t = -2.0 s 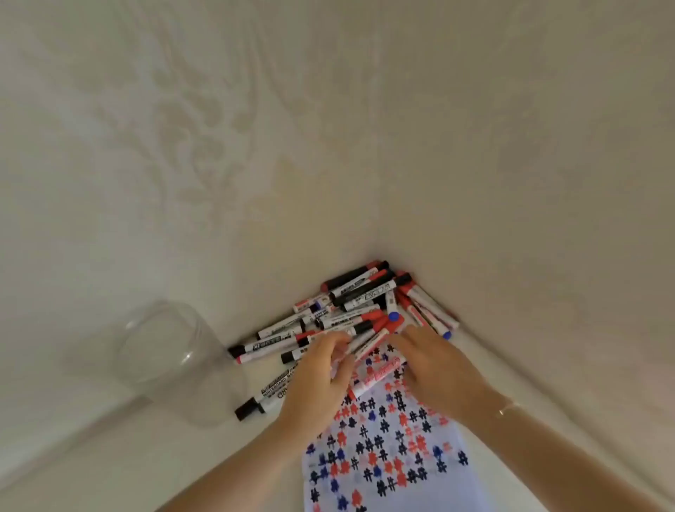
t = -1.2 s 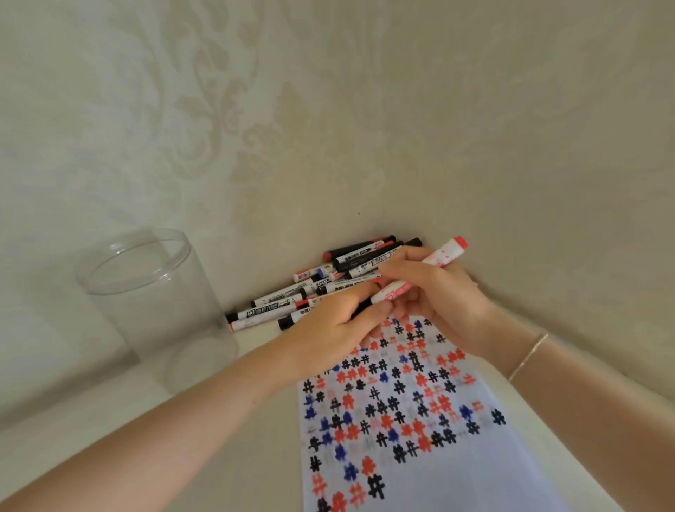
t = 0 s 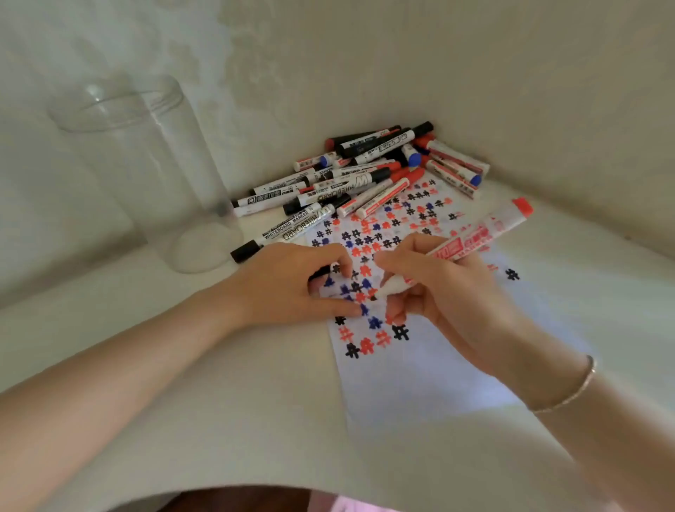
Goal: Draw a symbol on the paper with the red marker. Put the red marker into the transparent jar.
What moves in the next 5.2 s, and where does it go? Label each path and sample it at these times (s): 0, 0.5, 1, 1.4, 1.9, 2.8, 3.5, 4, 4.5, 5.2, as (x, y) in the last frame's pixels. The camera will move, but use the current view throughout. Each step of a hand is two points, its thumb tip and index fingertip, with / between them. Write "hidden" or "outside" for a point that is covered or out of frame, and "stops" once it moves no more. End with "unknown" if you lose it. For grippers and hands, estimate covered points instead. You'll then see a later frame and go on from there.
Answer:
red marker with black cap: (456, 246) (426, 268) (420, 274) (419, 275) (414, 282) (434, 258) (403, 261) (376, 272) (232, 14) (76, 62)
black whiteboard marker: (314, 220) (314, 220) (314, 220) (314, 220) (314, 220) (314, 220) (314, 220) (314, 220) (314, 220) (268, 225)
left hand: (366, 306)/(349, 277) (354, 293)/(346, 261) (343, 335)/(348, 266) (344, 335)/(348, 264) (344, 334)/(348, 262) (322, 243)/(325, 235) (350, 271)/(346, 260) (342, 235)/(319, 268) outside outside
right hand: (369, 263)/(386, 274) (354, 294)/(374, 312) (352, 301)/(377, 312) (349, 301)/(376, 316) (341, 307)/(364, 324) (405, 231)/(392, 238) (370, 249)/(381, 260) (384, 238)/(357, 268) (273, 64)/(251, 95) (296, 219)/(267, 204)

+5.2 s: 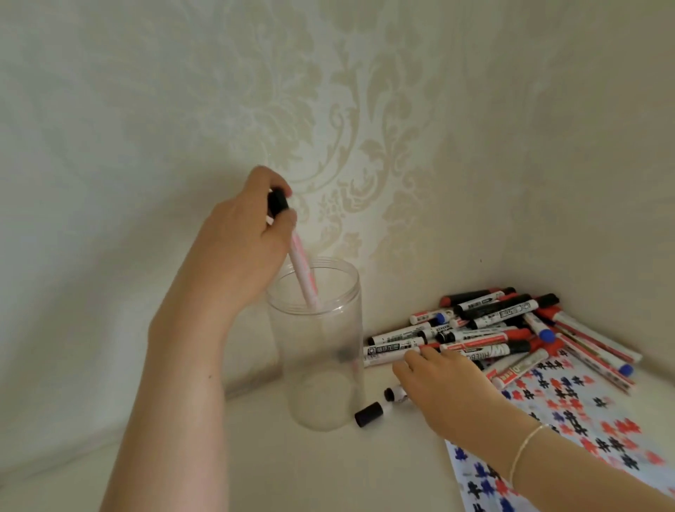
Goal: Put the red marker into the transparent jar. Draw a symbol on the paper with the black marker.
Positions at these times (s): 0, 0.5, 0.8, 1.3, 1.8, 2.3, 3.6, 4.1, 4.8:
red marker with black cap: (297, 255) (338, 355) (333, 372) stops
black whiteboard marker: (403, 391) (423, 294) (472, 282) (545, 268) (618, 280) (655, 471) (591, 497) (590, 498) outside
left hand: (288, 210)/(294, 198) (343, 284)/(345, 311) (398, 219)/(394, 251) (514, 311)/(529, 310) (554, 364)/(517, 329) (524, 504)/(474, 475) outside/(461, 485) unknown
right hand: (425, 384)/(396, 362) (411, 302)/(417, 298) (472, 254)/(476, 254) (472, 271)/(507, 282) (543, 252)/(554, 280) (551, 462)/(578, 486) outside outside (577, 437)/(587, 454)

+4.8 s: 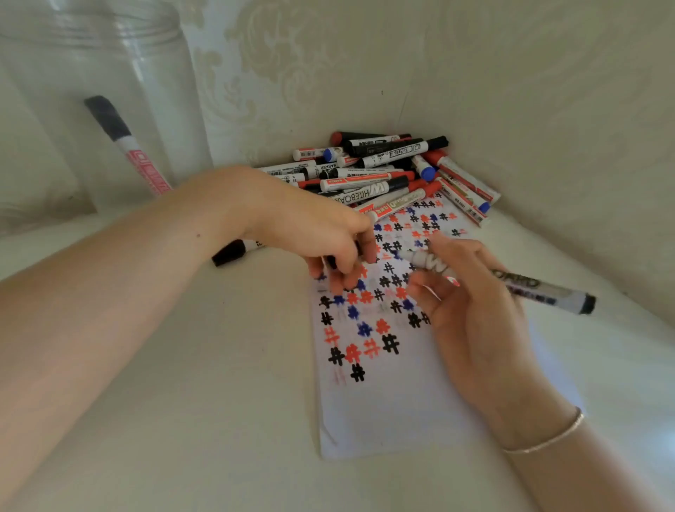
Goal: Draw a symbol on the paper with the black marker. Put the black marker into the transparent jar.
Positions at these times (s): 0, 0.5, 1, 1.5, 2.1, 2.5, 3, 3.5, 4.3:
black whiteboard marker: (496, 281) (467, 277) (450, 247) (407, 168) hidden outside (171, 125) (163, 160) (163, 160)
black whiteboard marker: (248, 246) (248, 246) (248, 246) (248, 246) (248, 246) (254, 139) (285, 42) (346, 24) outside
left hand: (349, 266)/(371, 261) (369, 294)/(389, 268) (400, 236)/(405, 249) (395, 117)/(375, 161) unknown
right hand: (428, 238)/(433, 254) (424, 252)/(429, 265) (493, 207)/(454, 234) (458, 156)/(461, 199) (292, 211)/(274, 199) (275, 160)/(258, 149) (315, 82)/(308, 76) (377, 20)/(374, 37) outside/(392, 10)

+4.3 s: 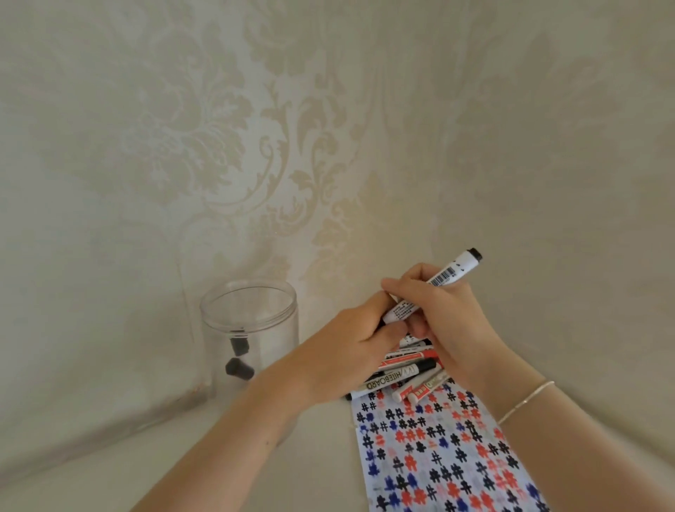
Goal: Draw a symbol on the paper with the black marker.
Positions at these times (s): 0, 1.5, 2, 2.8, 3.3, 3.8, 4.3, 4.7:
black whiteboard marker: (430, 287) (493, 490) (492, 489) (489, 491) (531, 495) (510, 489) (492, 487) (456, 453)
right hand: (382, 282)/(408, 292) (441, 511)/outside outside outside (492, 457)/(502, 471) (475, 458)/(483, 479) (475, 457)/(448, 471) (469, 451)/(488, 479)

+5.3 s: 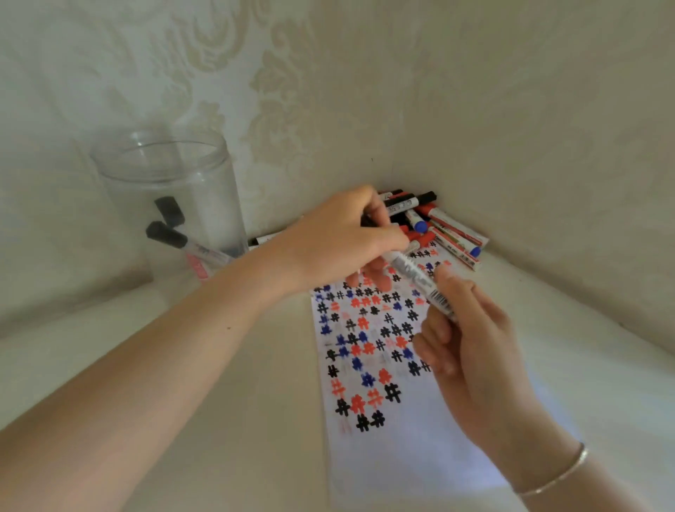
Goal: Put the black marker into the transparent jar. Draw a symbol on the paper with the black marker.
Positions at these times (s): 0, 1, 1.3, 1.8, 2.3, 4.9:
black whiteboard marker: (415, 273) (208, 210) (221, 246) stops
black whiteboard marker: hidden (295, 205) (309, 161) (385, 121) (425, 126) (453, 330)
left hand: (410, 237)/(393, 232) (176, 121)/(188, 151) (197, 128)/(212, 165) (360, 170)/(355, 189) (402, 169)/(407, 205) (367, 396)/(341, 355)
right hand: (432, 267)/(432, 295) (285, 200)/(280, 190) (311, 115)/(315, 112) (342, 94)/(372, 109) (357, 139)/(383, 158) (398, 362)/(418, 376)

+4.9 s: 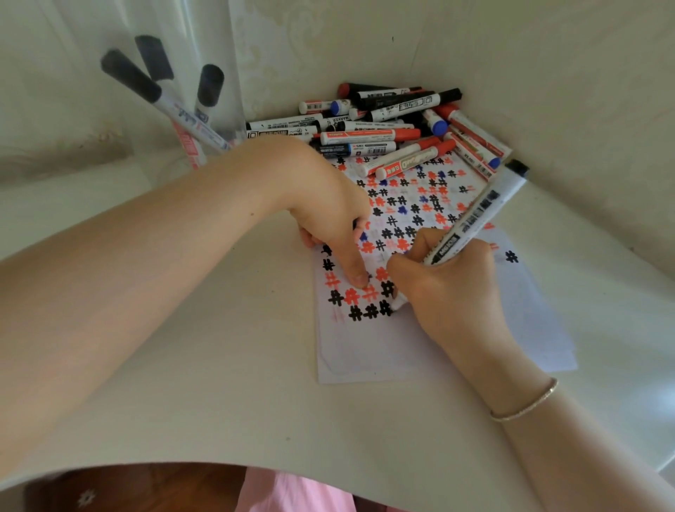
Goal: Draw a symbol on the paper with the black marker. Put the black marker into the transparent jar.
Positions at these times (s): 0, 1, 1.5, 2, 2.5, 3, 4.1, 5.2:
black whiteboard marker: (462, 232) (464, 236) (464, 219) (418, 204) (421, 205) (430, 13) (199, 51) (207, 63)
black whiteboard marker: (356, 150) (356, 150) (356, 150) (356, 150) (356, 150) (356, 150) outside (434, 19)
left hand: (361, 292)/(336, 253) (358, 240)/(396, 221) (382, 218)/(399, 205) (420, 160)/(395, 184) (419, 170)/(398, 164) outside outside (401, 53)/(424, 34)
right hand: (397, 261)/(416, 277) (440, 213)/(450, 229) (449, 203)/(450, 220) (449, 200)/(437, 216) (455, 195)/(461, 249) (456, 64)/(404, 122) outside (371, 1)/(401, 35)

